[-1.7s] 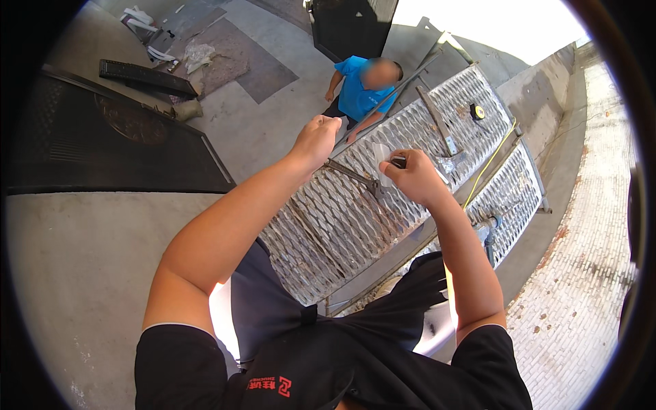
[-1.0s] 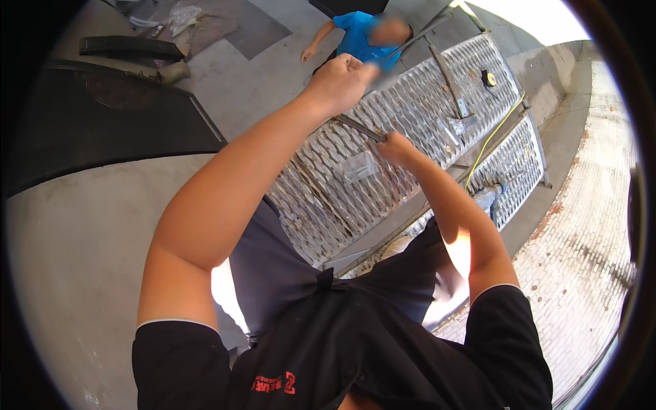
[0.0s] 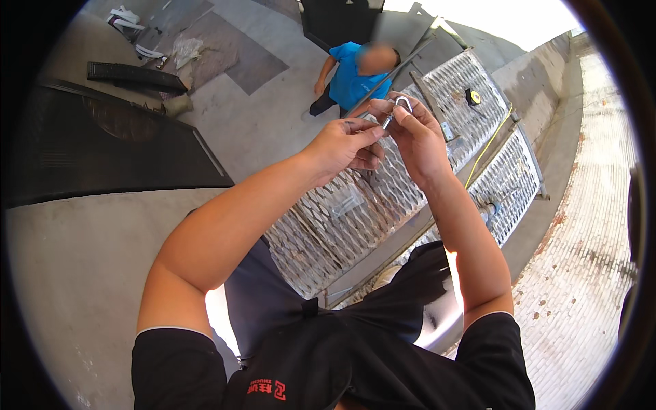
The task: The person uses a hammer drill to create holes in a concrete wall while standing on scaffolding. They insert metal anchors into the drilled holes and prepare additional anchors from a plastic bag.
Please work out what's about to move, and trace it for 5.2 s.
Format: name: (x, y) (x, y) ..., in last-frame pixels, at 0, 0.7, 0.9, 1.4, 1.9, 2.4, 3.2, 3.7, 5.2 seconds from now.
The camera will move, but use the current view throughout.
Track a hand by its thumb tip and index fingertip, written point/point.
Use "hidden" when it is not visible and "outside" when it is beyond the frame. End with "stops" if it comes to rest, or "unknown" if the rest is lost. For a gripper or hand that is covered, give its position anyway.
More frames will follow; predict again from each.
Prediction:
left hand: (380, 130)/(385, 139) (375, 119)/(378, 130) (374, 119)/(376, 127) (374, 120)/(374, 126) (374, 122)/(376, 129) (376, 124)/(379, 132) (385, 119)/(389, 125) (381, 117)/(386, 120) (371, 130)/(372, 137)
right hand: (402, 108)/(392, 97) (403, 102)/(400, 87) (403, 100)/(400, 84) (408, 100)/(400, 84) (406, 99)/(405, 85) (396, 103)/(385, 99) (404, 98)/(391, 99) (407, 97)/(389, 97) (384, 109)/(382, 114)

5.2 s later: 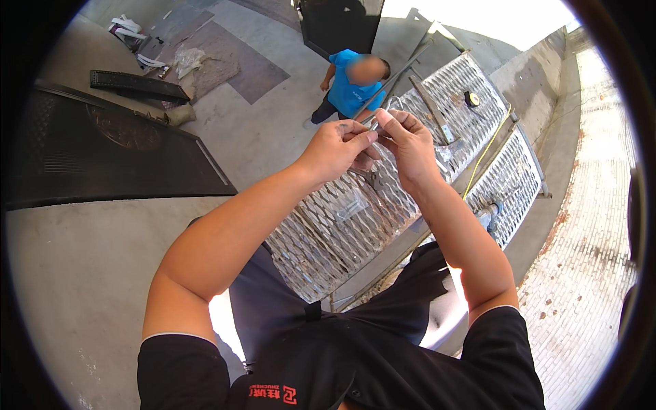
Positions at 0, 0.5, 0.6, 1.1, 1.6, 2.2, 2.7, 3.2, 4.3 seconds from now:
metal hook anchor: (385, 112) (386, 109) (389, 108) (374, 141) (354, 287) (454, 407) (568, 304) hidden hidden
metal sleeve anchor bolt: (372, 126) (370, 116) (369, 116) (345, 140) (333, 285) hidden hidden (402, 99) hidden
left hand: (374, 133)/(375, 140) (369, 121)/(376, 136) (367, 118)/(375, 134) (339, 128)/(346, 145) (326, 265)/(331, 275) (403, 396)/(402, 405) (547, 267)/(539, 290) (399, 73)/(407, 110) (471, 105)/(464, 126)
right hand: (385, 112)/(383, 118) (390, 109)/(382, 113) (392, 108)/(383, 111) (369, 143)/(361, 147) (366, 280)/(356, 288) (453, 409)/outside (563, 315)/(542, 329) unknown

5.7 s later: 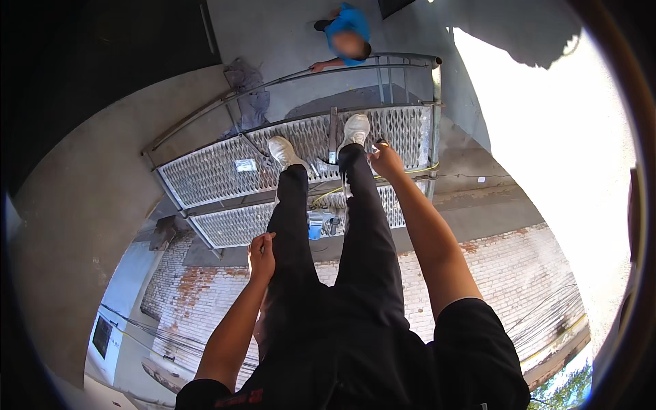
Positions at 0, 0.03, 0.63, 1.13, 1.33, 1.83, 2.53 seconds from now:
wooden-handled hatchet: (333, 138) (333, 138) (338, 144) (337, 164) (341, 156) (409, 145) hidden
left hand: (268, 236)/(271, 235) (267, 237)/(270, 235) (251, 250)/(246, 243) (270, 250)/(259, 241) (276, 242)/(264, 235) (266, 218)/(259, 209) (263, 217)/(258, 216)
right hand: (376, 148)/(383, 142) (367, 156)/(372, 150) (339, 131)/(340, 130) (352, 170)/(352, 166) (354, 168)/(357, 163) (417, 197)/(427, 191) unknown

